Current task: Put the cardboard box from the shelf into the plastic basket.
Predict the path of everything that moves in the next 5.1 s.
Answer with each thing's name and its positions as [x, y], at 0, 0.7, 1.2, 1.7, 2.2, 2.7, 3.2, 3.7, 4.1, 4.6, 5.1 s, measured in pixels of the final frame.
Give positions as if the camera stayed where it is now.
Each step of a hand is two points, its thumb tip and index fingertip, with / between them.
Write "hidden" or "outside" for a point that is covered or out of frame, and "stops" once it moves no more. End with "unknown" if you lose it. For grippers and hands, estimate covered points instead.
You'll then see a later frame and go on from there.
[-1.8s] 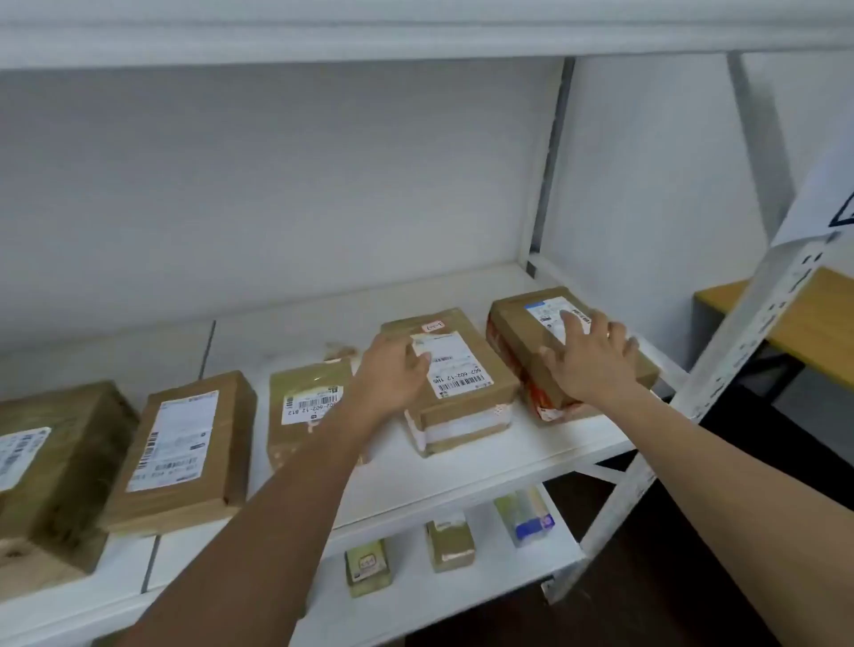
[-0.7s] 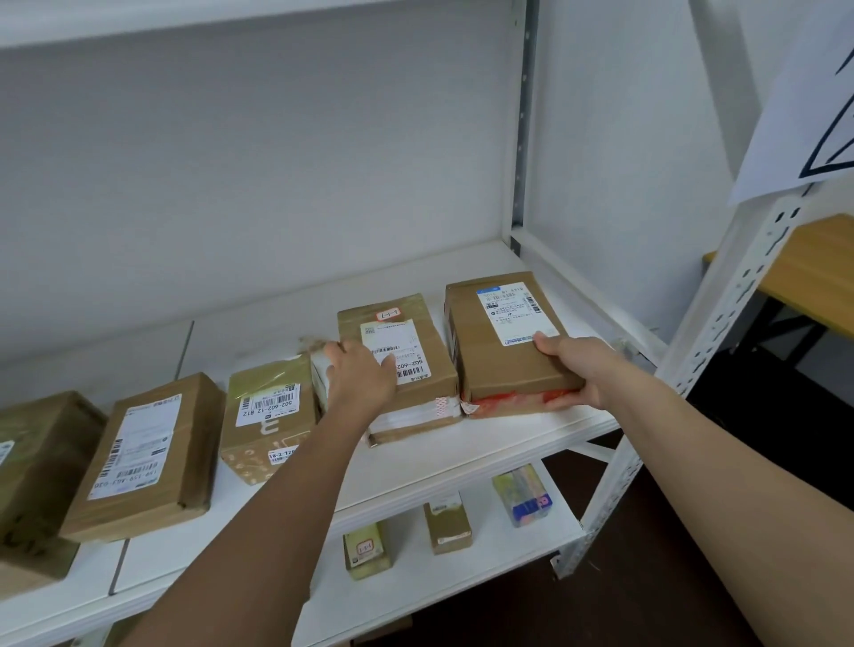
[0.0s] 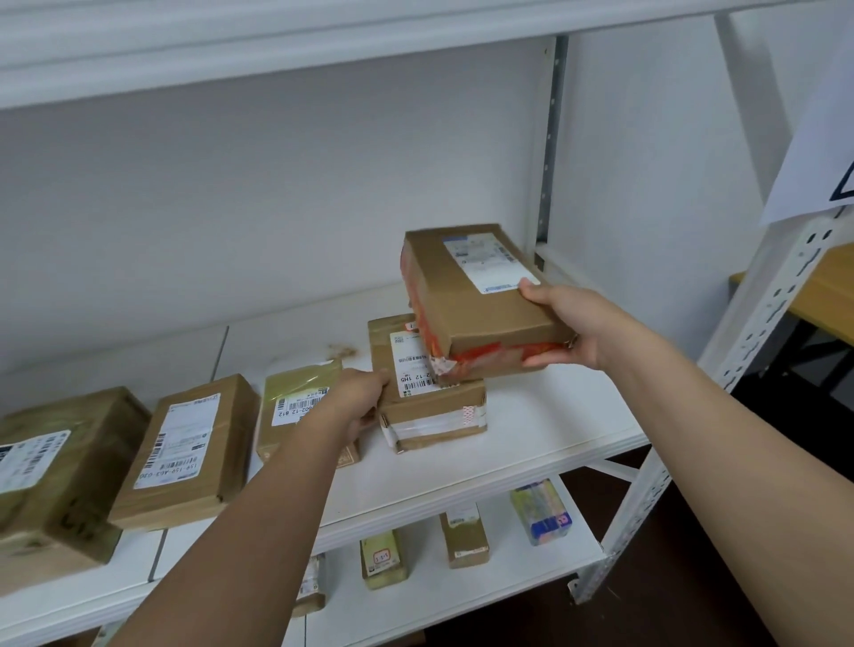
brown box with red tape: [478, 297] [468, 310] [525, 352] [519, 319] [351, 348] outside outside outside outside outside outside
brown box with white tape: [426, 386] [421, 390] [418, 375] [399, 318] [149, 398] outside hidden outside outside hidden hidden
left hand: [388, 375]/[394, 386] [391, 378]/[378, 389] [391, 375]/[396, 388] [376, 329]/[362, 343] [86, 449]/[119, 442] outside unknown
right hand: [513, 286]/[521, 304] [514, 310]/[500, 320] [564, 350]/[563, 350] [569, 347]/[546, 340] [427, 381]/[405, 362] outside outside outside outside outside outside

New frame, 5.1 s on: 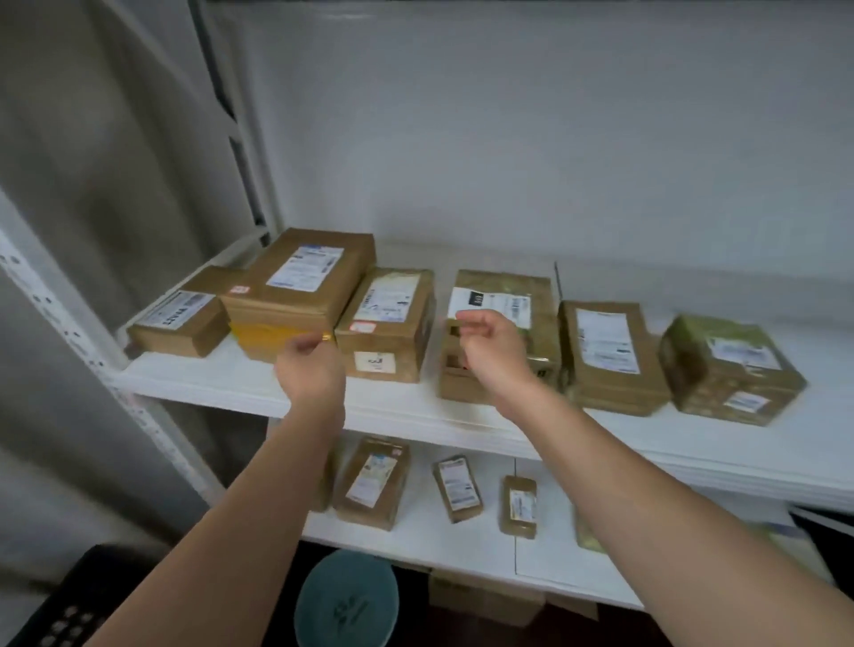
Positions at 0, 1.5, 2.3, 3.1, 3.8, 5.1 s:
flat brown box with long white label: [611, 355] [621, 346] [513, 257] outside outside hidden
small box with yellow-green tape: [730, 370] [732, 341] [667, 268] [153, 513] outside outside
left hand: [321, 351]/[322, 336] [621, 363]/[589, 346] [504, 294]/[474, 282] outside outside [388, 360]/[383, 347]
right hand: [467, 340]/[452, 315] [734, 343]/[729, 350] [681, 279]/[659, 280] [195, 486]/[197, 488] outside/[123, 626] [540, 331]/[567, 313]

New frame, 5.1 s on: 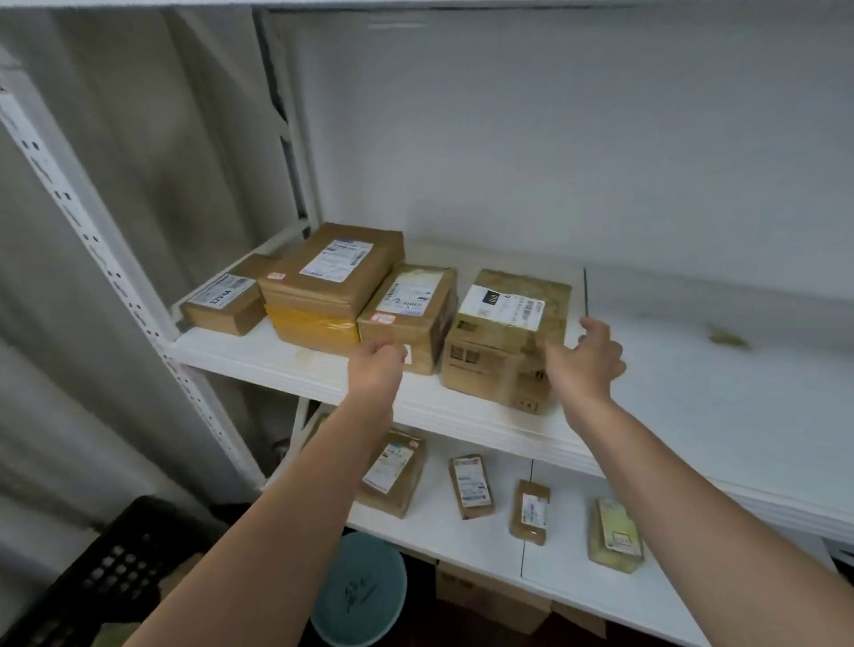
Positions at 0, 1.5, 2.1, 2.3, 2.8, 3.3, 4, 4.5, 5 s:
large taped box with black-and-white 010 label: [506, 337] [515, 310] [538, 291] [485, 294] [132, 441] [29, 522] [130, 613] stops
narrow brown box with red-edged sticker: [408, 315] [428, 301] [425, 259] [345, 264] outside outside outside outside outside
left hand: [401, 349]/[398, 337] [407, 300]/[392, 304] [403, 273]/[387, 281] [318, 290]/[310, 293] outside outside outside outside outside
right hand: [550, 334]/[581, 319] [548, 294]/[530, 301] [587, 298]/[557, 295] [536, 305]/[506, 299] [175, 444]/[167, 438] [48, 495]/[48, 507] [133, 596]/[157, 599] [126, 588]/[105, 587] [74, 468]/[91, 445]

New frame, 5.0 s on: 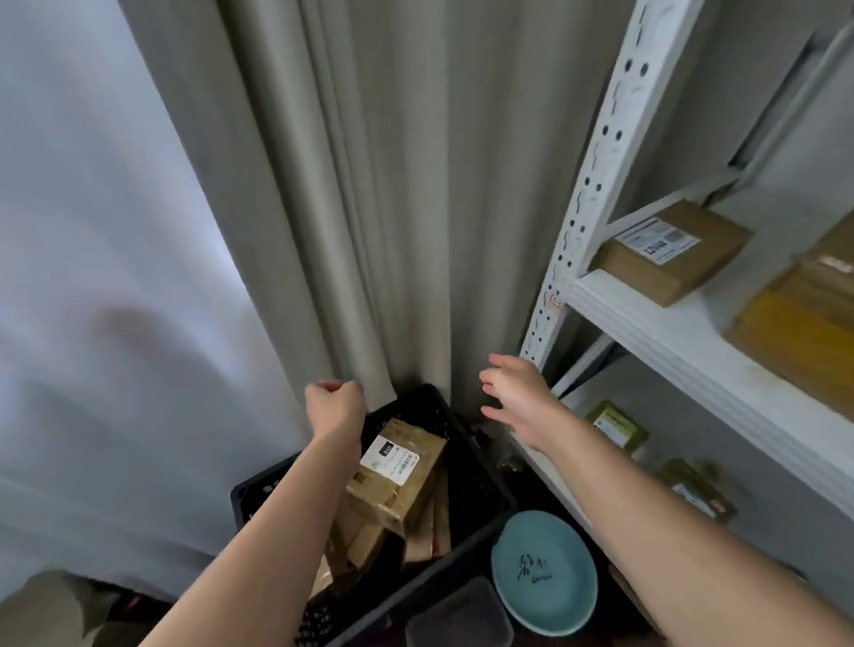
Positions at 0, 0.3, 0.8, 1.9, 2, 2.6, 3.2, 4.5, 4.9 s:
large brown box with yellow tape: [805, 320] [805, 320] [805, 320] outside outside outside outside [381, 428] [331, 524]
left hand: [352, 387]/[343, 386] [478, 307]/[475, 307] [748, 257]/[737, 248] [816, 221]/[802, 254] [787, 225]/[763, 250] [721, 262]/[685, 263] outside [340, 424]/[335, 430] [324, 547]/[292, 514]
right hand: [483, 377]/[487, 356] [633, 315]/[623, 290] outside outside outside outside outside [439, 438]/[421, 436] [377, 550]/[379, 521]

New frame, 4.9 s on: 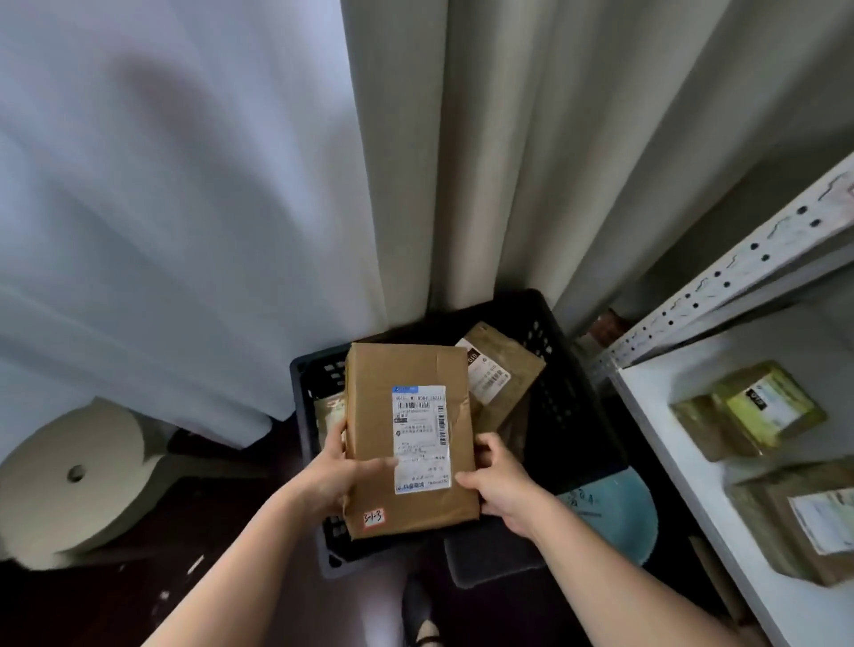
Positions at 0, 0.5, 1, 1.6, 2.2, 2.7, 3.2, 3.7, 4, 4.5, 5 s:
large brown box with yellow tape: [410, 438] [371, 437] [415, 471] stops
slim brown box labelled 12V4A: outside outside outside outside outside outside outside [661, 401] [558, 447] [525, 465] [504, 478]
left hand: [403, 468]/[363, 412] [353, 476]/[319, 427] [438, 395]/[404, 338] outside outside outside outside [638, 479]/[657, 410] [532, 499]/[540, 439] [499, 475]/[499, 432] [553, 527]/[560, 508]
right hand: [457, 477]/[461, 442] [424, 476]/[433, 456] [524, 409]/[531, 380] outside outside outside outside outside/[811, 386] [637, 463]/[628, 439] [596, 494]/[590, 467] [654, 532]/[639, 516]

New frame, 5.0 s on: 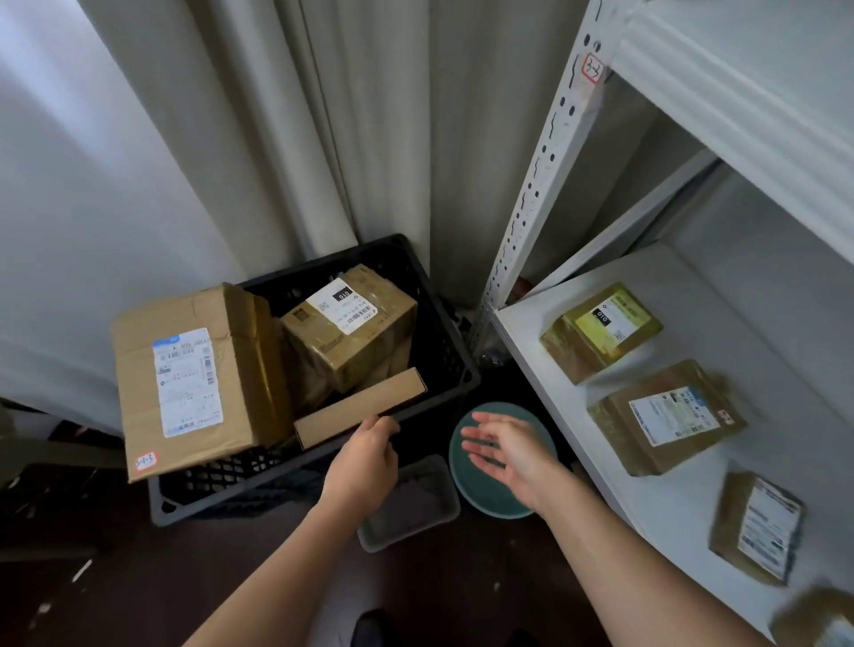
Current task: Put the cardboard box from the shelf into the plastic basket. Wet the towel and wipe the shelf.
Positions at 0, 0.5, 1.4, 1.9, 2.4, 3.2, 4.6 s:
small purple towel: [414, 504] [414, 504] [413, 504] [421, 492] [498, 461] [491, 455] [493, 467]
left hand: [386, 436]/[398, 422] [415, 532]/[419, 525] [399, 483]/[395, 484] [411, 482]/[410, 477] [479, 445]/[482, 437] [481, 436]/[493, 446] [489, 443]/[486, 444]
right hand: [482, 429]/[471, 418] [491, 499]/[480, 491] [426, 481]/[428, 472] [428, 468]/[423, 471] [516, 447]/[519, 428] [487, 442]/[491, 447] [502, 454]/[506, 439]

